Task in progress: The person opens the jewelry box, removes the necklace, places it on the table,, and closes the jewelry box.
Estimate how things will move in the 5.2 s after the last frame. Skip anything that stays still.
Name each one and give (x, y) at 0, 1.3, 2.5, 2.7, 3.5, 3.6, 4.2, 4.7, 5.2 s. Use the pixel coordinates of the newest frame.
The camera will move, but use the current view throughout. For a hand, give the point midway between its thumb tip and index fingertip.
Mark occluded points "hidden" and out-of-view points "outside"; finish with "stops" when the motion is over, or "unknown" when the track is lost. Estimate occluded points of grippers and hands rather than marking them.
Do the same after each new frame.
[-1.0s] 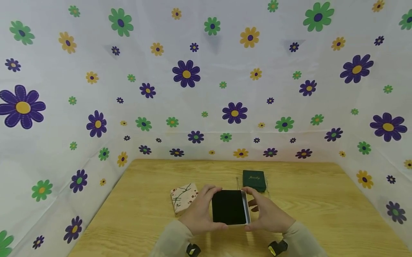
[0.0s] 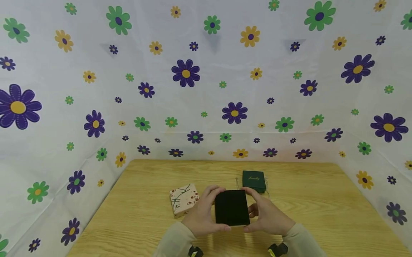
left hand: (221, 202) (219, 193) (217, 195) (218, 195) (217, 193) (216, 194) (182, 193) (174, 197) (174, 198)

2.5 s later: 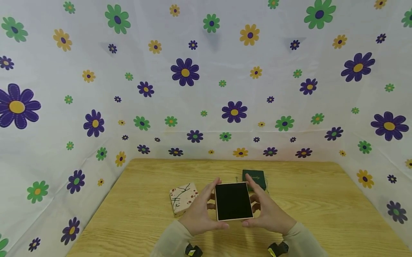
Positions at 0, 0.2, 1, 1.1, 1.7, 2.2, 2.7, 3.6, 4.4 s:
floral jewelry box lid: (184, 197) (184, 197) (184, 197) (184, 197) (187, 198) (186, 198) (186, 199) (192, 195) (204, 189)
left hand: (217, 195) (218, 194) (217, 192) (216, 193) (182, 193) (174, 196) (174, 197) (178, 194) (189, 190)

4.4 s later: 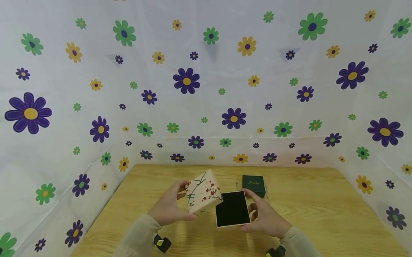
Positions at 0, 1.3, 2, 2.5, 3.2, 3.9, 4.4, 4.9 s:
floral jewelry box lid: (203, 192) (228, 206) (229, 208) (228, 209) (226, 212) (219, 205) (213, 193) (214, 189)
cream jewelry box base: (232, 210) (233, 211) (231, 212) (228, 213) (227, 215) (219, 208) (213, 196) (214, 194)
left hand: (189, 193) (211, 204) (213, 205) (211, 205) (210, 208) (202, 199) (198, 189) (199, 185)
right hand: (232, 200) (232, 201) (231, 202) (231, 201) (229, 202) (222, 197) (215, 187) (215, 185)

